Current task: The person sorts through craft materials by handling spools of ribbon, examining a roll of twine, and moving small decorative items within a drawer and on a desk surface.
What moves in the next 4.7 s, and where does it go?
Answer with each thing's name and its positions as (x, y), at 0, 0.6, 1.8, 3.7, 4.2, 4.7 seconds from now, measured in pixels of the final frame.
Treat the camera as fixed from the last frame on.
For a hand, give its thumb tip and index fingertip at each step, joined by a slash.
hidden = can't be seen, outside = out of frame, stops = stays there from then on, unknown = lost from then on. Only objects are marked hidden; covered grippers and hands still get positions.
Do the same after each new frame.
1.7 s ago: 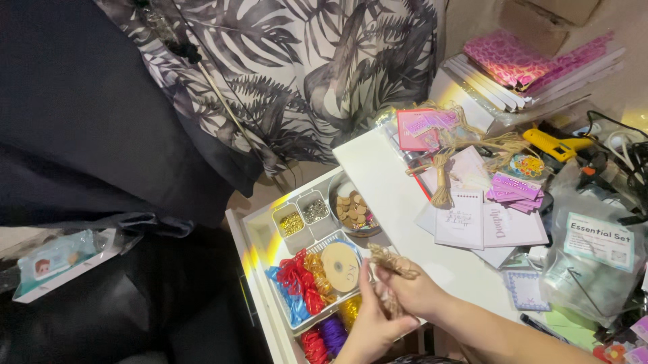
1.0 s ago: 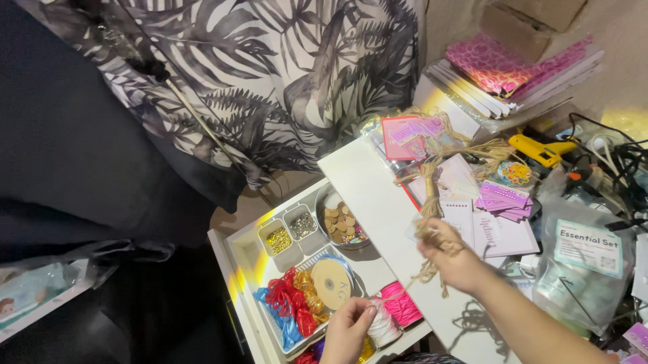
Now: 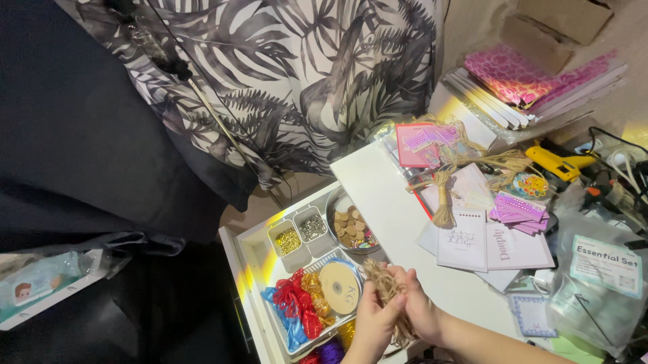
jute twine bundle: (389, 293) (343, 275) (291, 299) (307, 273) stops
tied jute twine hank: (443, 198) (442, 188) (290, 301) (312, 269) stops
long jute twine hank: (501, 162) (501, 162) (501, 162) (436, 195) (364, 276) (362, 288)
loose jute twine strand: (466, 145) (466, 145) (466, 145) (466, 145) (466, 145) (468, 197)
left hand: (404, 298)/(386, 273) (351, 266)/(354, 284) (311, 307)/(299, 304) (356, 289)/(338, 268) (362, 255)/(369, 256) unknown
right hand: (415, 276)/(378, 279) (435, 220)/(435, 211) (395, 336)/(389, 321) (450, 223)/(443, 216) (401, 280)/(403, 274) (480, 208)/(476, 202)

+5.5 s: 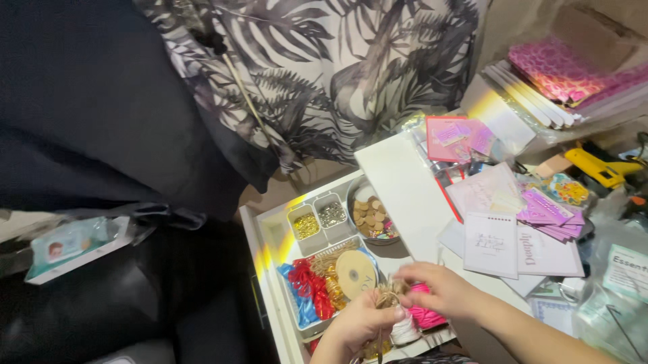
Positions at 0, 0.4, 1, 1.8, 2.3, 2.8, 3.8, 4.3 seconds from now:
long jute twine hank: (381, 303) (353, 299) (322, 311) (261, 341) (305, 323) (384, 345) (362, 324) (356, 322)
loose jute twine strand: (394, 293) (375, 282) (357, 346) outside outside outside (365, 343) (356, 342)
left hand: (405, 317)/(405, 311) (372, 300)/(381, 302) (319, 289)/(331, 306) (260, 313)/(273, 322) (319, 303)/(327, 325) outside/(412, 351) (375, 320)/(367, 306) (384, 328)/(361, 298)
right hand: (407, 302)/(399, 281) (393, 285)/(386, 285) (389, 350)/(402, 351) (439, 287)/(431, 285) (397, 358)/(398, 362) (389, 348)/(401, 348) (385, 360)/(377, 360) (382, 352)/(380, 360)

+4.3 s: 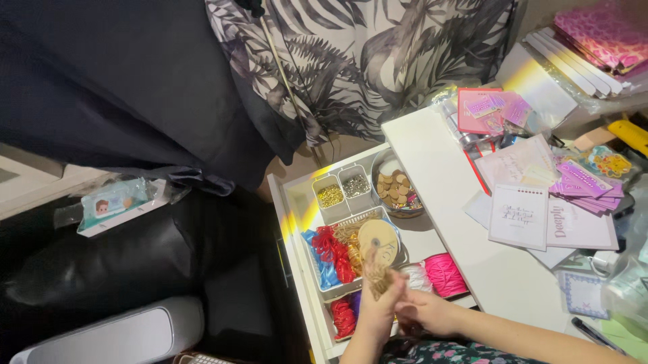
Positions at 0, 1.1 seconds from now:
long jute twine hank: (378, 275) (377, 216)
loose jute twine strand: (380, 283) (378, 218)
left hand: (403, 284)/(381, 259) (370, 225)/(369, 226)
right hand: (399, 312)/(397, 320) (457, 289)/(455, 268)

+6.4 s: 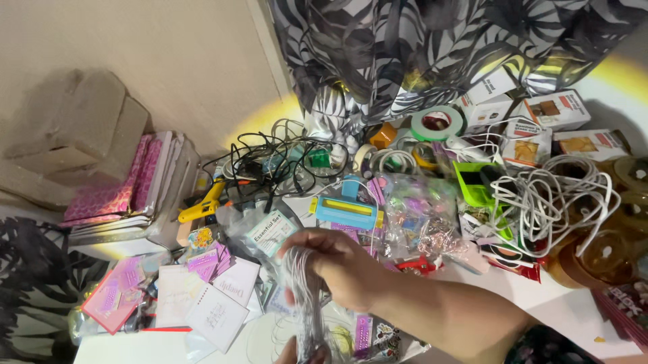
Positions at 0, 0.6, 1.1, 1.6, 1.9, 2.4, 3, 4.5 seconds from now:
pale grey elastic cord bundle: (306, 298) (262, 353) outside (275, 336) outside outside outside outside
right hand: (302, 260)/(284, 261) (300, 354)/outside outside outside/(267, 330) outside outside outside outside

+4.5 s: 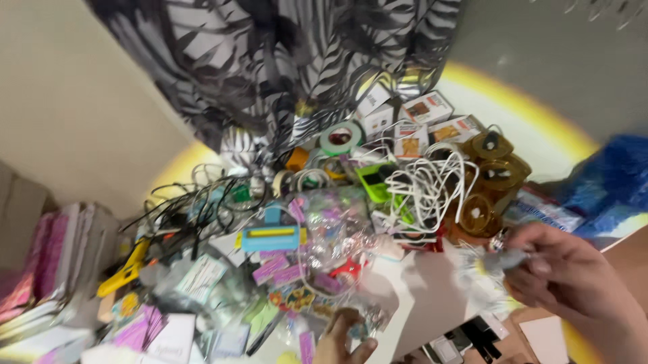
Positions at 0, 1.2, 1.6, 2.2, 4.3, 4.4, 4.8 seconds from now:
pale grey elastic cord bundle: (493, 271) hidden hidden (622, 290) (329, 356) outside outside
tangled white power cable: (425, 192) (356, 173) (334, 186) stops
second pale grey elastic cord bundle: hidden (428, 189) (422, 186) (406, 161) (332, 358) outside outside
left hand: (374, 346)/(365, 326) (282, 172)/(282, 163) (418, 213)/(423, 209) (400, 164)/(399, 166) unknown

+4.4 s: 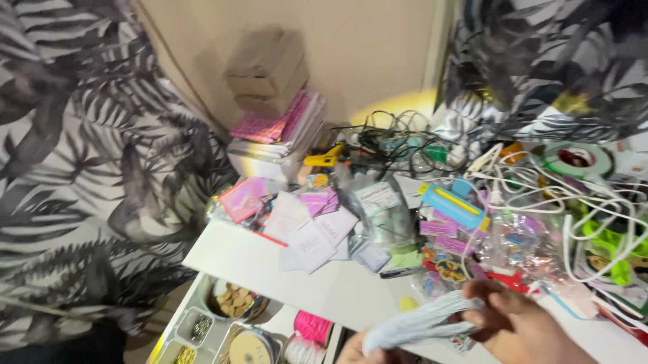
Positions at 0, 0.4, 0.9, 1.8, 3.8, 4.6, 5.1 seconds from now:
pale grey elastic cord bundle: (420, 324) outside outside (219, 353) (229, 355) outside outside
second pale grey elastic cord bundle: (415, 328) outside outside (222, 356) (229, 358) outside outside
left hand: (364, 350)/(373, 332) outside outside outside/(222, 359) outside outside outside/(237, 353)
right hand: (494, 300)/(471, 299) outside (346, 338)/(343, 327) (360, 330)/(362, 308) (359, 327)/(362, 309) (369, 317)/(371, 300) (371, 321)/(372, 303)

